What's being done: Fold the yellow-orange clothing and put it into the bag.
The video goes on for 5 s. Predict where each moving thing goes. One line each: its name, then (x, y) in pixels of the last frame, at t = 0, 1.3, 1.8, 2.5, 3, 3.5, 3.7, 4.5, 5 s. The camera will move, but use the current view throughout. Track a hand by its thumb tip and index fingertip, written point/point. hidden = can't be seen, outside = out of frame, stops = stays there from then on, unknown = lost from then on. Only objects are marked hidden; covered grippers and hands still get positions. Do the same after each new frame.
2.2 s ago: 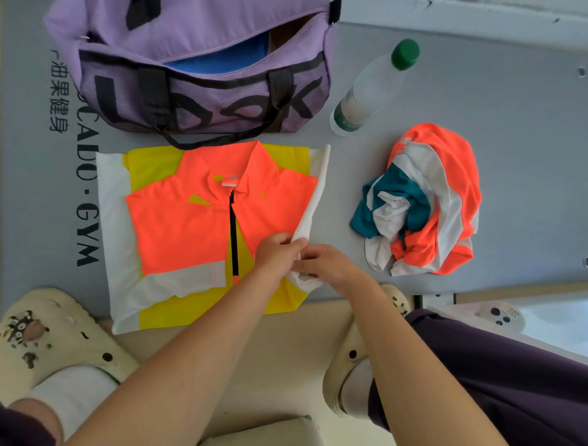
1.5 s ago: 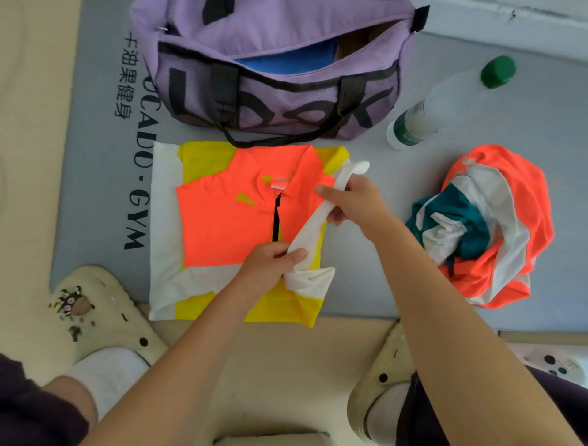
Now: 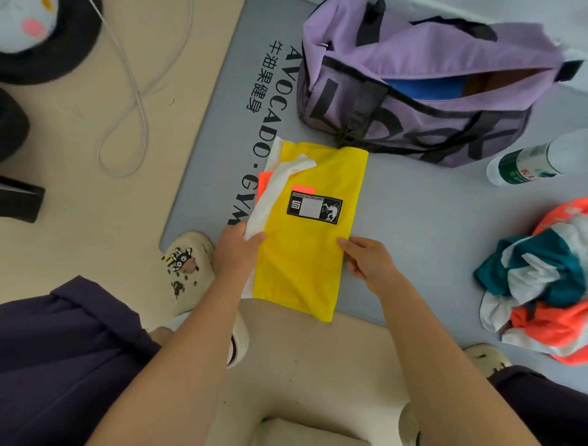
yellow, orange and white shirt: (303, 228) (384, 246) (383, 245) (384, 245) (387, 245) (389, 249) (388, 248) (373, 246) (374, 247)
left hand: (265, 232)/(253, 235) (395, 206)/(377, 194) (338, 188)/(310, 191) (313, 223)/(308, 222) (316, 239)/(312, 236) (312, 226)/(311, 231) (319, 242)/(303, 252) (359, 277)/(354, 223) (359, 275)/(355, 220)
right hand: (339, 240)/(339, 250) (460, 227)/(466, 227) (375, 248)/(399, 213) (371, 254)/(400, 211) (380, 243)/(396, 214) (319, 263)/(324, 272) (353, 259)/(350, 263) (424, 281)/(443, 298) (398, 195)/(408, 183)

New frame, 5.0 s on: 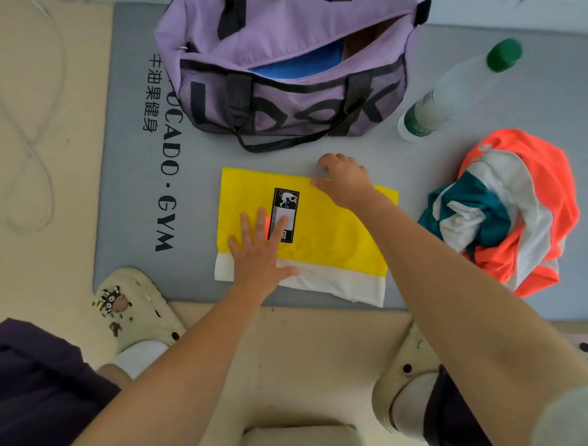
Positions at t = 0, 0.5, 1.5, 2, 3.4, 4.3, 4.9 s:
yellow, orange and white shirt: (306, 235) (308, 235) (342, 241) (313, 233) (309, 210) (312, 220) (309, 223)
left hand: (300, 267)/(280, 213) (301, 269)/(282, 215) (322, 235)/(309, 246) (295, 230)/(289, 222) (275, 208)/(273, 193) (268, 188)/(266, 189) (256, 219)/(250, 220)
right hand: (314, 177)/(324, 162) (300, 188)/(308, 179) (381, 238)/(391, 245) (352, 231)/(359, 234) (358, 207)/(355, 186) (360, 179)/(366, 177) (342, 224)/(356, 240)

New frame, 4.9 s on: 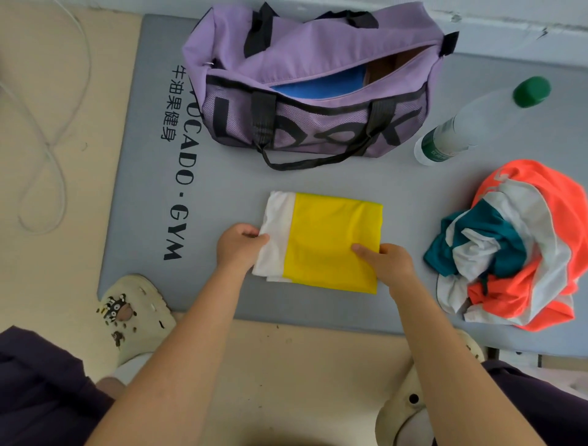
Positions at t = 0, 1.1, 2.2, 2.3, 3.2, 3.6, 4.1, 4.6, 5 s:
yellow, orange and white shirt: (320, 241) (323, 244) (321, 245) (322, 245) (329, 243) (333, 98) (313, 88) (310, 71) (313, 67)
purple duffel bag: (314, 85) (314, 85) (314, 85) (314, 85) (314, 85) (314, 85) (314, 85) (314, 85) (310, 73)
left hand: (267, 234)/(261, 235) (275, 250)/(262, 273) (291, 284)/(283, 282) (289, 283)/(277, 287) (308, 229)/(288, 233) (295, 85)/(289, 75) (285, 90)/(271, 73) (282, 67)/(254, 48) (285, 45)/(259, 19)
right hand: (353, 244)/(366, 261) (359, 249)/(381, 260) (353, 286)/(355, 296) (363, 278)/(363, 295) (359, 228)/(366, 233) (408, 62)/(397, 65) (352, 64)/(356, 66) (345, 39)/(354, 50) (341, 23)/(370, 4)

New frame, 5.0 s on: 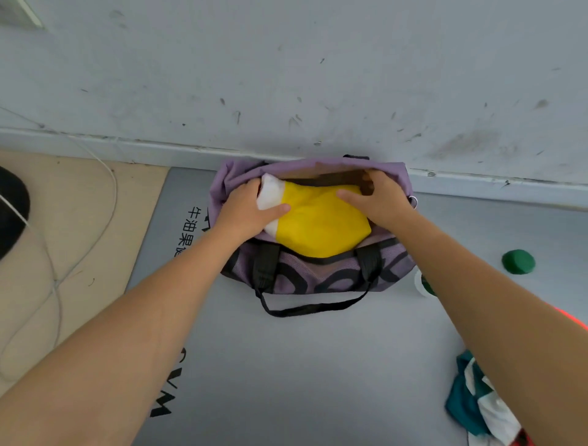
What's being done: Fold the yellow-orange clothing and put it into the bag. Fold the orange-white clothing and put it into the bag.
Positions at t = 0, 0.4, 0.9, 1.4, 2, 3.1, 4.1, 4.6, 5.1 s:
yellow, orange and white shirt: (314, 217) (324, 230) stops
orange shirt with teal sleeves and white sides: (574, 320) (574, 320) (574, 320) (524, 355) (477, 373) (301, 408) (326, 411) outside (292, 418)
purple duffel bag: (312, 230) (311, 229) (330, 263) stops
left hand: (290, 204)/(267, 180) (268, 221)/(226, 241) (305, 232)/(290, 199) (416, 416)/(386, 371) outside unknown
right hand: (337, 189)/(359, 171) (354, 230)/(393, 231) (422, 240)/(428, 214) (563, 397)/outside outside unknown

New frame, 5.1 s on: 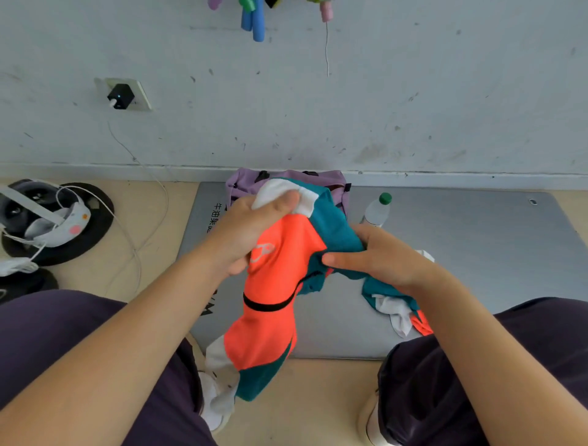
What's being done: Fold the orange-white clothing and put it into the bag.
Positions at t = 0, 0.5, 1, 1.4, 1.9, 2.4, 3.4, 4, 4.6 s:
orange shirt with teal sleeves and white sides: (280, 271) (317, 293) (315, 312) (288, 254) (316, 279) (300, 265) (307, 298) (320, 269) (331, 300)
left hand: (301, 197)/(305, 209) (313, 242)/(326, 238) (348, 278)/(306, 283) (246, 159)/(267, 174) (329, 254)/(331, 252) (305, 203)/(305, 211) (262, 280)/(218, 261) (261, 225)/(234, 210) (261, 236)/(248, 252)
right hand: (323, 258)/(323, 251) (330, 257)/(321, 257) (320, 247)/(322, 249) (328, 245)/(315, 238) (348, 216)/(331, 217) (319, 260)/(311, 260) (375, 276)/(384, 270) (411, 228)/(404, 214) (391, 242)/(379, 245)

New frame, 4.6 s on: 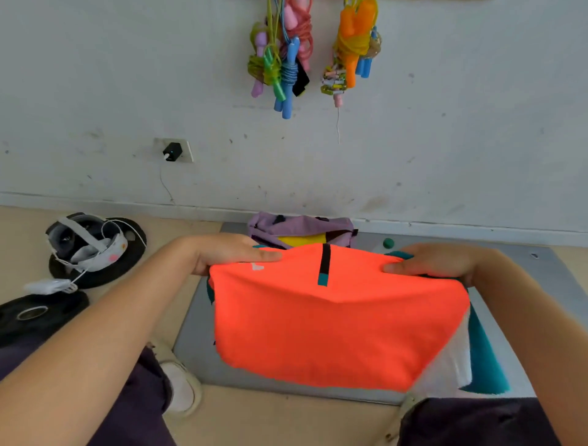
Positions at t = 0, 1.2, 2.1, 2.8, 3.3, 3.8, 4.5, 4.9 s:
orange shirt with teal sleeves and white sides: (335, 317) (295, 361) (301, 344) (306, 336) (306, 336) stops
left hand: (283, 260)/(270, 274) (255, 328)/(236, 330) (259, 311)/(255, 315) (231, 307)/(225, 305) (243, 303)/(243, 295) (241, 295)/(238, 297) (237, 305)/(236, 307) (263, 296)/(261, 291)
right hand: (385, 272)/(377, 276) (344, 333)/(355, 338) (349, 308)/(348, 310) (363, 297)/(363, 304) (357, 288)/(362, 289) (359, 283)/(358, 283) (366, 310)/(365, 313) (338, 295)/(340, 292)

